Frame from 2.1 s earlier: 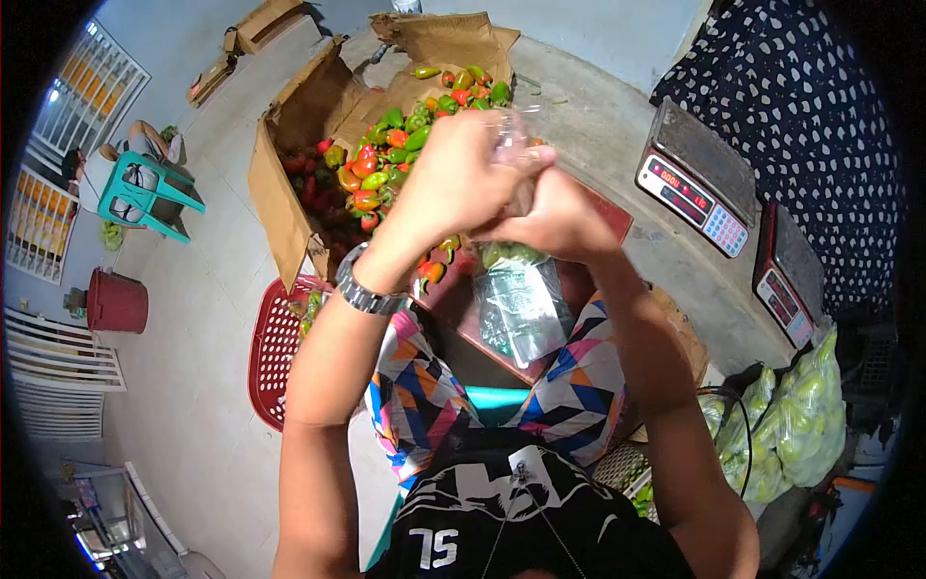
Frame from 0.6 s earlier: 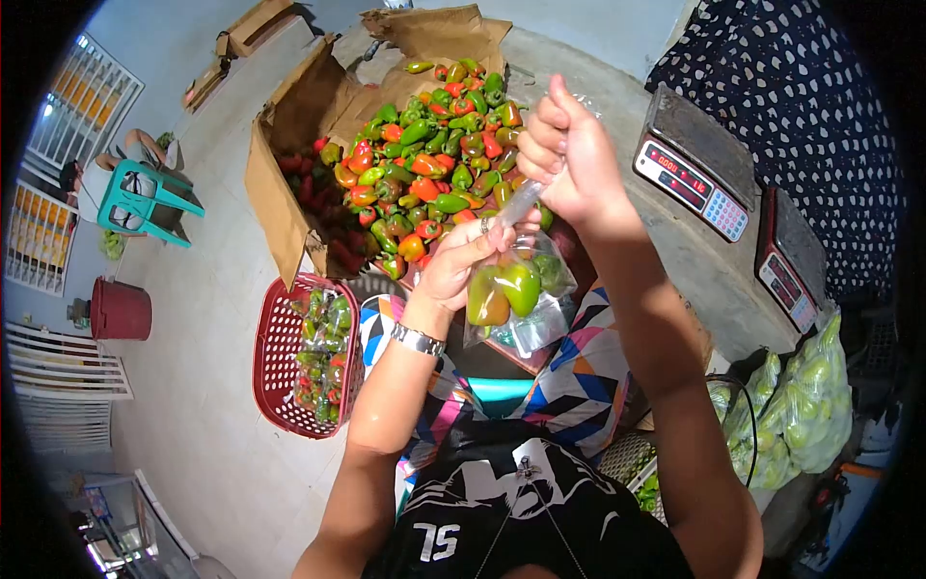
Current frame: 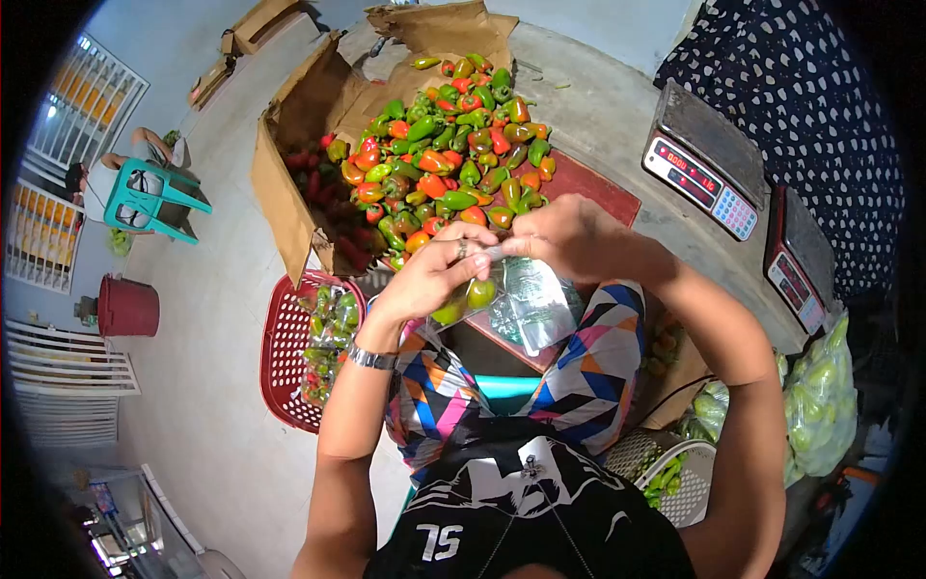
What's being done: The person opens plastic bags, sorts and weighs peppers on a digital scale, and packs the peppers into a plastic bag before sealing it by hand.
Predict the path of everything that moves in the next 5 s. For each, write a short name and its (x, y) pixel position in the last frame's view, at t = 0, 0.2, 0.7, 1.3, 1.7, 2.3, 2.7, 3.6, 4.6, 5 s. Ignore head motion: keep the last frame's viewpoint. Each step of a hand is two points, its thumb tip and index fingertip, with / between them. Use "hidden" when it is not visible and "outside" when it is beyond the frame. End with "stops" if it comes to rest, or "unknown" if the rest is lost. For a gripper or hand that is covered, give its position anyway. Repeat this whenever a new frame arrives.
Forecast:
clear plastic bag of peppers: (466, 294) (464, 297) (562, 209) (514, 262) (602, 313) (523, 253) (496, 311) (508, 291) (494, 297) (459, 351)
left hand: (487, 265)/(482, 280) (471, 275)/(465, 287) (532, 231)/(533, 227) (500, 256)/(501, 243) (564, 254)/(574, 250) (511, 227)/(511, 213) (526, 262)/(546, 237) (495, 257)/(501, 250) (474, 283)/(476, 276) (503, 309)/(514, 303)
right hand: (511, 249)/(528, 244) (509, 212)/(526, 236) (518, 289)/(525, 330) (593, 242)/(599, 292) (532, 278)/(528, 302) (510, 278)/(504, 303) (541, 280)/(532, 293) (535, 288)/(528, 311) (506, 301)/(505, 318) (516, 304)/(515, 324)

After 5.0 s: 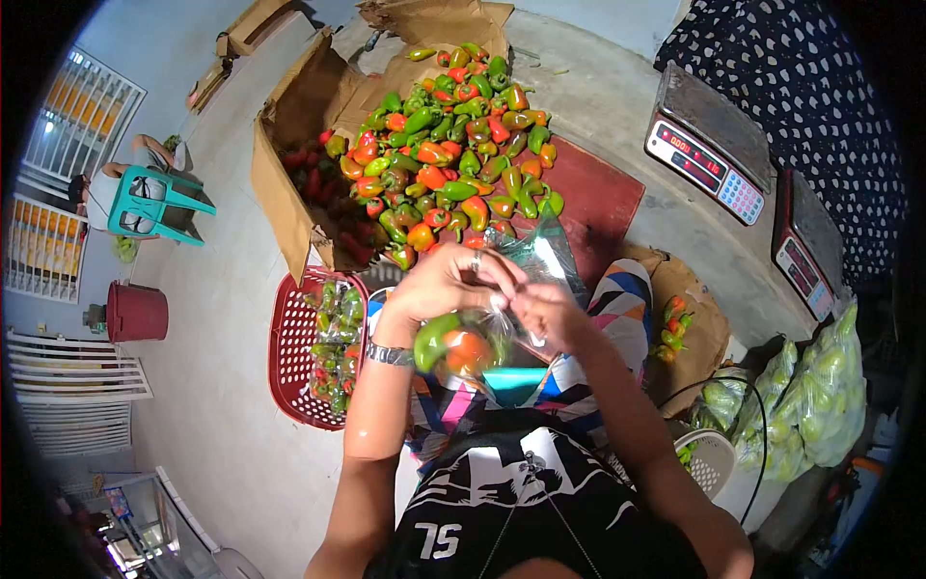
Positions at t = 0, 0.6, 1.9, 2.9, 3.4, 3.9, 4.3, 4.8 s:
clear plastic bag of peppers: (460, 345) (505, 260) (509, 326) (515, 290) (511, 311) (507, 325) (498, 332) (505, 325)
left hand: (503, 301)/(514, 294) (502, 271)/(508, 265) (499, 302)/(503, 290) (507, 293)/(509, 285) (506, 299)/(507, 290) (495, 313)/(496, 300) stops
right hand: (518, 295)/(518, 315) (519, 272)/(519, 281) (518, 293)/(517, 304) (518, 305)/(522, 287) (523, 293)/(523, 290) (534, 305)/(533, 292) (511, 316)/(495, 299) (519, 310)/(514, 291)

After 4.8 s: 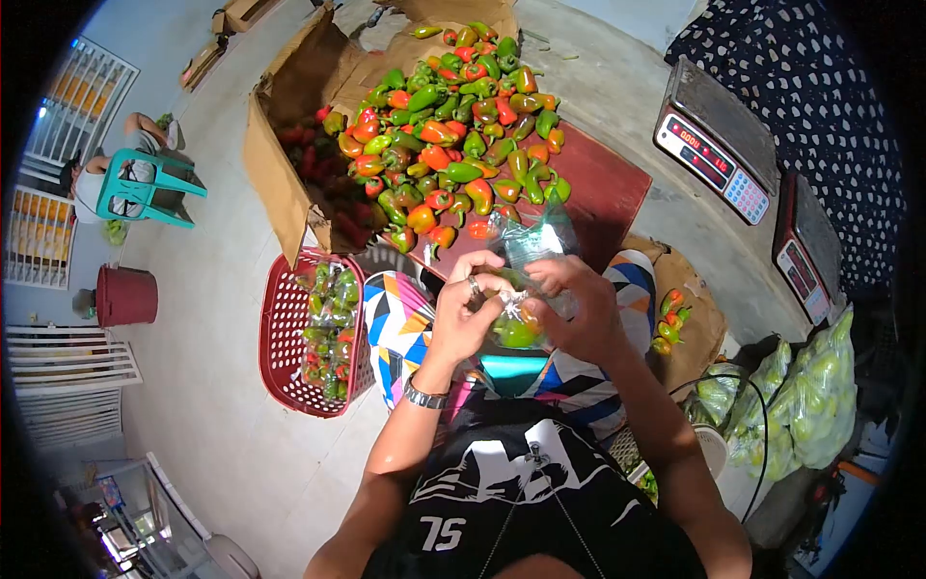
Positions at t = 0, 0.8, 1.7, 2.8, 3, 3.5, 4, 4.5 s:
clear plastic bag of peppers: (515, 316) (508, 325) (511, 315) (512, 282) (511, 280) (521, 277) (521, 281) (518, 285)
left hand: (502, 302)/(508, 290) (509, 325)/(521, 313) (506, 313)/(517, 302) (511, 283)/(512, 273) (506, 280)/(507, 271) (518, 280)/(518, 273) (518, 284)/(519, 274) (514, 292)/(519, 278)
right hand: (531, 301)/(527, 281) (535, 311)/(535, 326) (526, 309)/(527, 320) (518, 288)/(523, 274) (514, 289)/(519, 274) (524, 287)/(531, 280) stops

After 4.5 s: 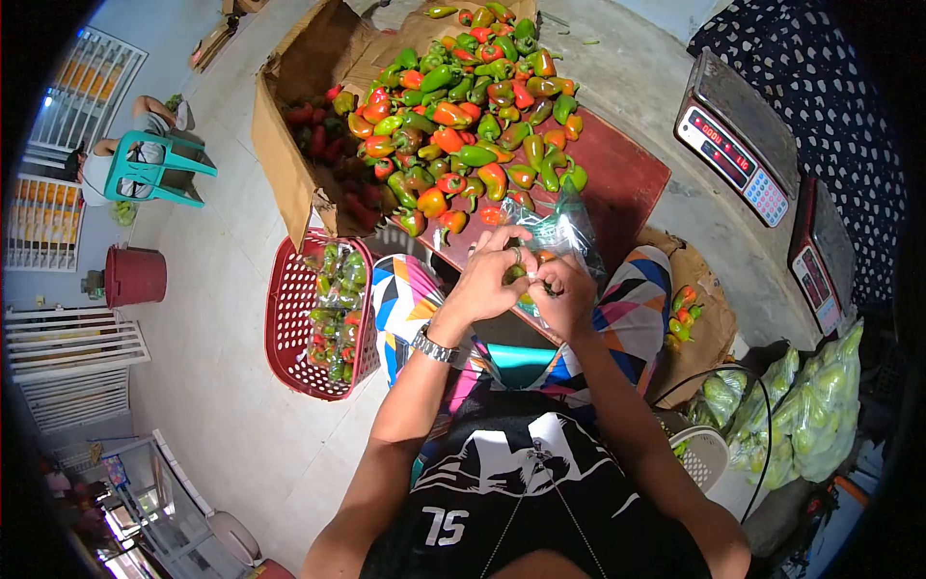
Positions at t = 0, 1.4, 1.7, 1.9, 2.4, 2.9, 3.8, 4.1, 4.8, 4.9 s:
clear plastic bag of peppers: (530, 276) (533, 270) (532, 273) (534, 272) (533, 270) (532, 269) (534, 275) (533, 297) stops
right hand: (533, 283)/(543, 276) (532, 284)/(539, 278) (535, 284)/(540, 280) (536, 284)/(541, 280) (532, 282)/(545, 278) (529, 278)/(541, 272) (540, 284)/(544, 277) (546, 281)/(550, 276) (544, 266)/(549, 265) (547, 265)/(550, 265)

